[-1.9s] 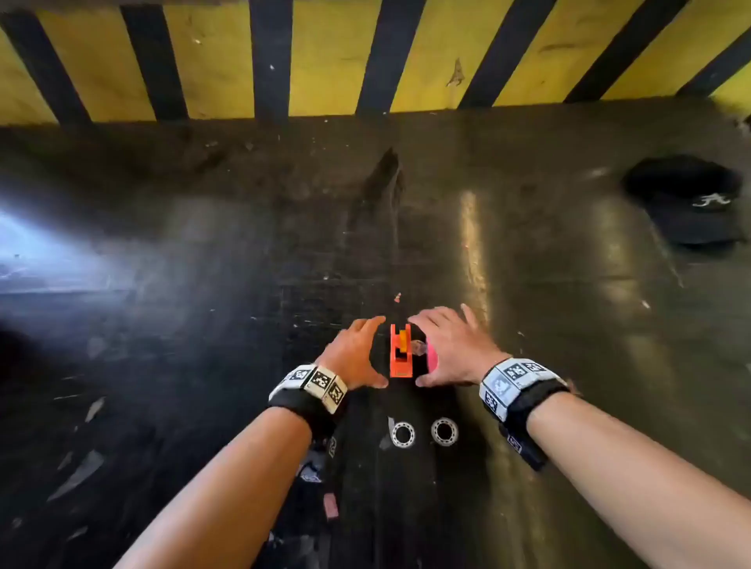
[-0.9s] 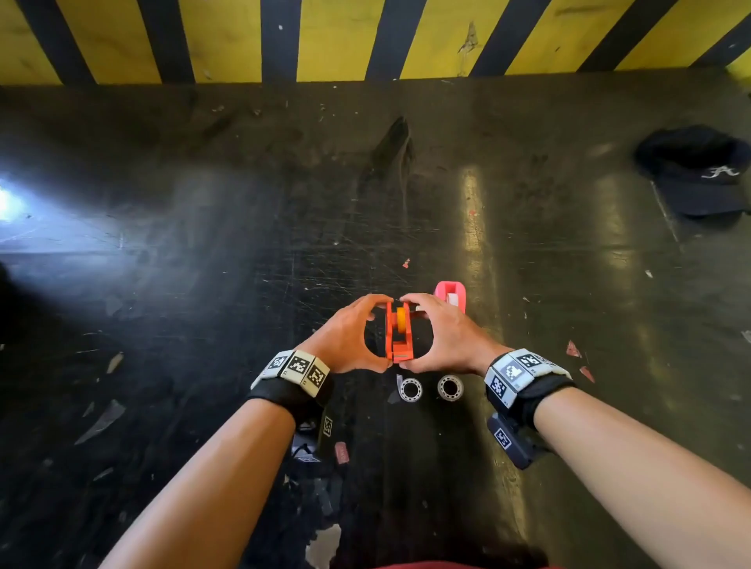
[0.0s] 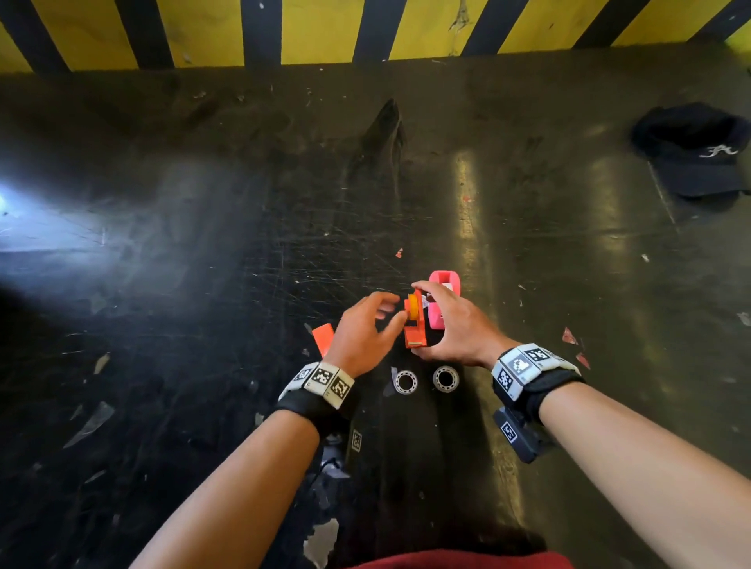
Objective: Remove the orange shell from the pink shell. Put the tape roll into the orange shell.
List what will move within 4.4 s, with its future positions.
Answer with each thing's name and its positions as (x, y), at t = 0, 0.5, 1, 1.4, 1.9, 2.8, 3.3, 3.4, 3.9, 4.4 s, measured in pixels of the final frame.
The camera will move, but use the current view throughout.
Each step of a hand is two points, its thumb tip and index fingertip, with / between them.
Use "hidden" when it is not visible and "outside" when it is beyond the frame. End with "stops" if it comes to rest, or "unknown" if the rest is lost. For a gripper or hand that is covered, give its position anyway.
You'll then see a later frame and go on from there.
orange dispenser half with hub: (418, 320) (427, 321) (426, 317) (440, 320) (421, 325) (412, 324) (411, 314) (411, 312) (419, 312) (420, 314)
orange dispenser cover half: (324, 339) (324, 339) (324, 339) (324, 339) (324, 339) (324, 339) (333, 347) (348, 331) (398, 310) (398, 317)
yellow tape roll: (412, 307) (379, 337) (376, 354) (373, 367) (369, 384) stops
white tape roll: (405, 381) (405, 381) (405, 381) (405, 375) (398, 310) (405, 307) (405, 297) (404, 295) (412, 295) (413, 297)
left hand: (405, 315)/(397, 299) (390, 344)/(377, 327) (405, 368)/(376, 369) (418, 375)/(389, 378) (401, 330)/(396, 298) (364, 321)/(364, 280) (348, 371)/(329, 318) (360, 356)/(347, 308) (395, 343)/(388, 274) (393, 348)/(390, 277)
right hand: (414, 350)/(416, 284) (420, 353)/(425, 286) (420, 351)/(427, 282) (435, 353)/(444, 284) (416, 355)/(417, 284) (407, 356)/(408, 285) (406, 344)/(409, 280) (406, 343)/(409, 278) (415, 342)/(416, 275) (414, 344)/(417, 277)

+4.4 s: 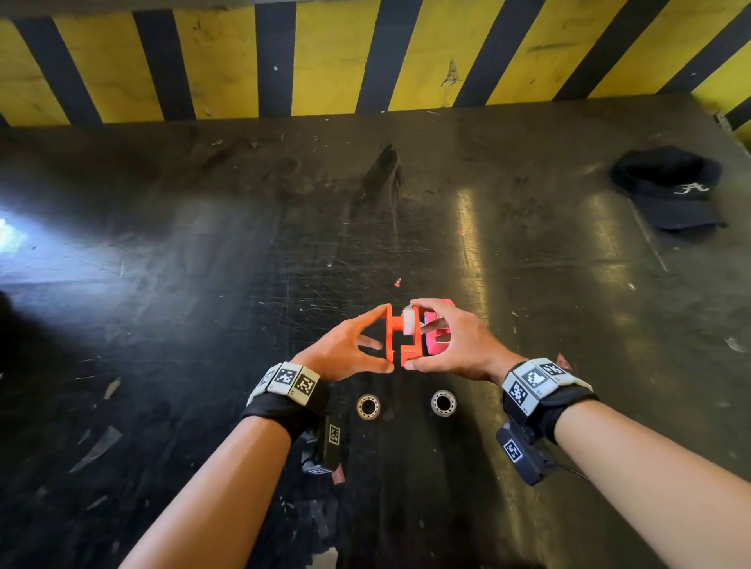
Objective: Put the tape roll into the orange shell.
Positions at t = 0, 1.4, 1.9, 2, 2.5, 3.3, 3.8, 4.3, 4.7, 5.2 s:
orange dispenser half with hub: (415, 338) (412, 338) (410, 335) (410, 335) (411, 339) (410, 345) (411, 346) (413, 343) (408, 342) (402, 324)
orange dispenser cover half: (391, 334) (394, 340) (394, 337) (395, 337) (394, 343) (393, 346) (393, 342) (395, 342) (391, 338) (390, 316)
white tape roll: (408, 321) (400, 322) (399, 322) (399, 322) (402, 324) (401, 334) (402, 333) (405, 329) (398, 329) (394, 312)
left hand: (391, 371)/(388, 303) (404, 335)/(395, 290) (397, 308)/(394, 299) (397, 308)/(394, 301) (406, 346)/(405, 343) (401, 368)/(407, 364) (401, 373)/(409, 362) (406, 362)/(398, 315) (400, 373)/(393, 295) (396, 353)/(386, 292)
right hand: (410, 366)/(412, 304) (406, 371)/(405, 304) (404, 372)/(405, 305) (403, 373)/(405, 305) (403, 371)/(405, 311) (403, 377)/(404, 321) (410, 380)/(404, 320) (411, 378)/(405, 316) (407, 378)/(401, 310) (437, 341)/(432, 282)

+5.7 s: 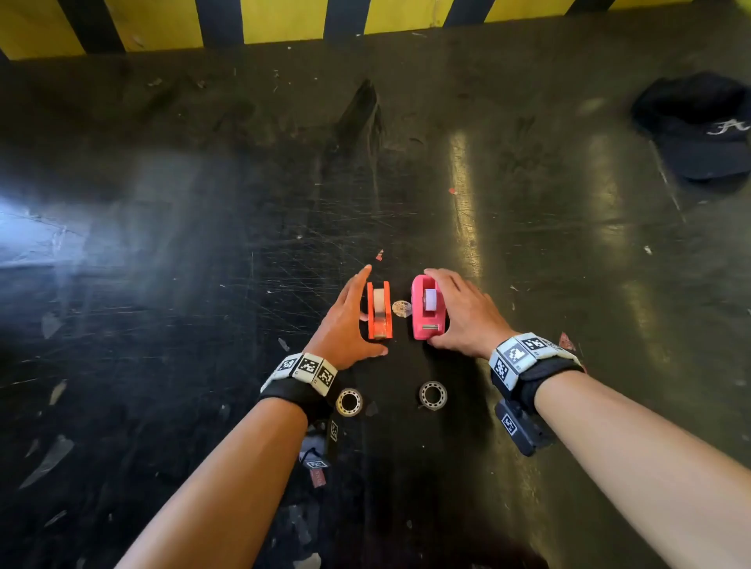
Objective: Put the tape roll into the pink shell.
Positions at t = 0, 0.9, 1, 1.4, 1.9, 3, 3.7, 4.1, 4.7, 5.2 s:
pink tape dispenser: (428, 307) (415, 330) (416, 326) (419, 307) stops
white tape roll: (431, 300) (418, 314) (417, 310) (390, 299) (384, 302) (389, 319) (386, 319) (383, 356) (388, 403) (389, 403)
clear plastic spindle: hidden hidden hidden (397, 304) (395, 308) (397, 318) (399, 319) (426, 317) (409, 329) (426, 331)
left hand: (385, 352)/(370, 267) (416, 336)/(415, 296) (413, 328)/(414, 291) (387, 319)/(388, 286) (382, 321)/(386, 286) (387, 338)/(390, 298) (387, 343)/(381, 311) (386, 375)/(386, 345) (397, 418)/(389, 388) (442, 406)/(444, 371)
right hand: (429, 345)/(427, 271) (416, 372)/(416, 283) (419, 367)/(416, 280) (422, 348)/(418, 271) (406, 307)/(406, 298) (398, 321)/(397, 313) (397, 323)/(408, 321) (428, 318)/(434, 320) (417, 331)/(419, 331) (432, 332)/(434, 332)

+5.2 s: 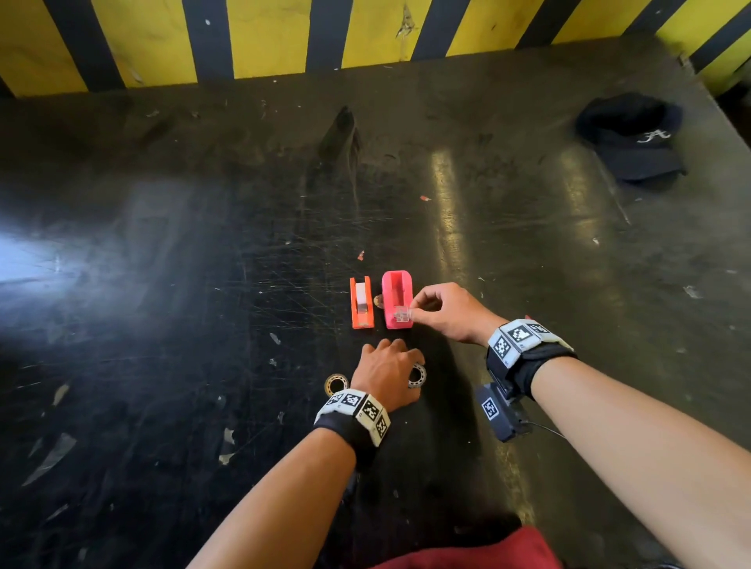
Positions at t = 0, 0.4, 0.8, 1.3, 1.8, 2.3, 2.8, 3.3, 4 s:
white tape roll: (415, 375) (371, 316) (365, 316) (374, 317) (374, 319) (371, 301) (381, 283) (385, 290) (384, 290)
clear plastic spindle: (402, 314) (401, 314) (377, 308) (381, 316) (382, 316) (377, 301) (387, 285) hidden hidden
left hand: (420, 383)/(422, 354) (370, 318)/(370, 302) (363, 317)/(365, 300) (373, 318)/(375, 303) (372, 321)/(376, 302) (368, 304)/(372, 287) (380, 288)/(381, 273) (381, 293)/(382, 277) (374, 294)/(374, 282)
right hand: (408, 314)/(410, 315) (405, 314)/(408, 316) (382, 311)/(383, 312) (379, 318)/(379, 316) (388, 314)/(386, 316) (398, 337)/(399, 268) (390, 334)/(393, 265) (383, 338)/(387, 268) (384, 335)/(387, 275)

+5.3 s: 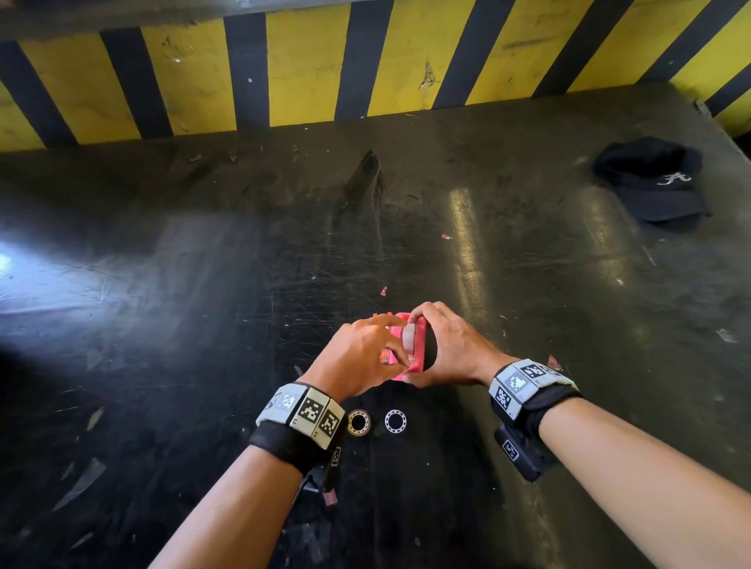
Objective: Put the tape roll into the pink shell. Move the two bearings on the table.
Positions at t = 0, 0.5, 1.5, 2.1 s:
pink tape dispenser: (410, 345) (416, 345) (425, 333) (425, 333)
yellow tape roll: (358, 422) (358, 422) (359, 422) (322, 360)
white tape roll: (408, 337) (418, 333) (426, 329) (426, 329)
white tape roll: (395, 421) (395, 421) (394, 421) (356, 357)
left hand: (404, 371)/(408, 369) (388, 357)/(414, 361) (361, 434)/(366, 405) (330, 369)/(325, 349)
right hand: (405, 381)/(410, 323) (415, 378)/(419, 317) (394, 414)/(392, 395) (350, 370)/(347, 350)

